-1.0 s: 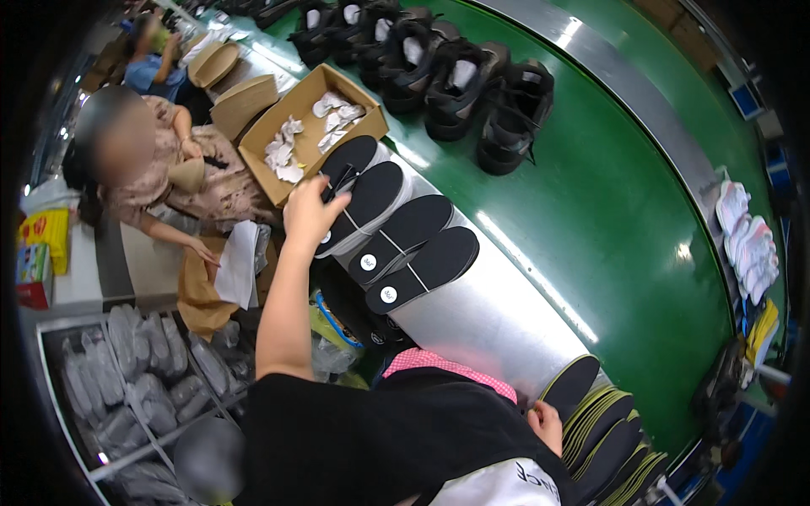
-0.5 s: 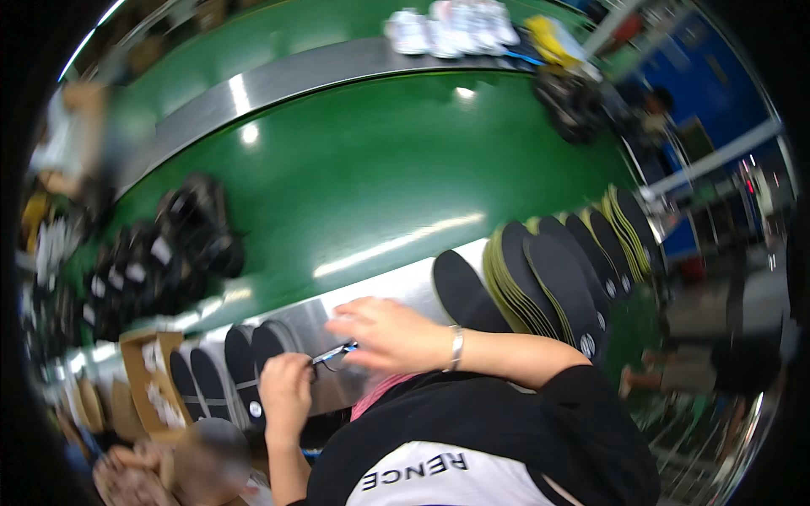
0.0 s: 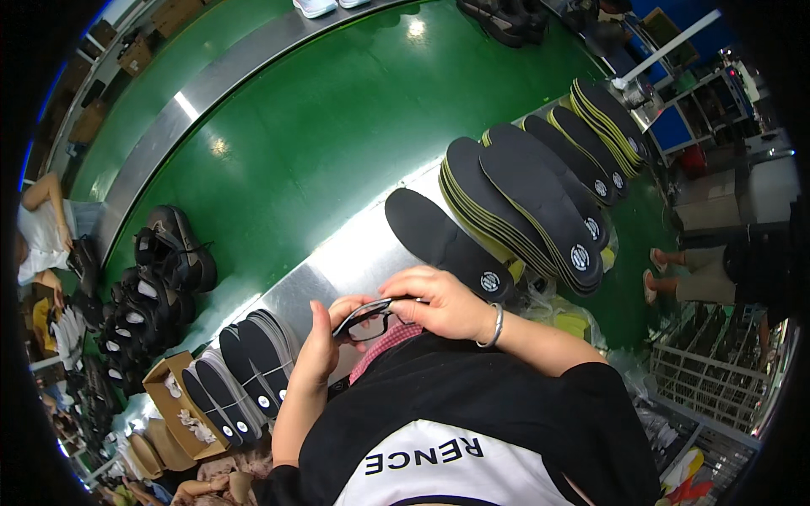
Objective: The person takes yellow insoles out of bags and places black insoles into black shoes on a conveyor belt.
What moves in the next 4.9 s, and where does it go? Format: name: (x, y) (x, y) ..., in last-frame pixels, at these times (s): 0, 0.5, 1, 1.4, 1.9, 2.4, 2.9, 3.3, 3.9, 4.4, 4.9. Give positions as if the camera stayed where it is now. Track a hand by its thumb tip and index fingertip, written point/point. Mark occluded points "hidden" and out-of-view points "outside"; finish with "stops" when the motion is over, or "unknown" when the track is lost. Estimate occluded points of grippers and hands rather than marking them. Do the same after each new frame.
black-framed eyeglasses: (371, 318) (462, 325) (447, 381) (445, 430) (202, 419) (204, 420) (211, 419) (224, 431) (224, 431) (206, 416) (211, 425)
left hand: (309, 297)/(372, 312) (401, 326)/(396, 324) (413, 386)/(426, 377) (451, 438)/(449, 419) (195, 410)/(201, 416) (201, 407)/(204, 414) (214, 405)/(184, 421) (232, 445)/(231, 447) (266, 427)/(262, 431) (209, 416)/(208, 426) (184, 420)/(185, 420)
right hand: (397, 309)/(387, 298) (521, 336)/(513, 319) (454, 382)/(443, 372) (451, 428)/(443, 418) (521, 381)/(519, 377) (513, 375)/(510, 376) (533, 371)/(531, 375) (540, 354)/(537, 356) (540, 365)/(536, 369) (547, 367)/(546, 373) (524, 350)/(520, 350)

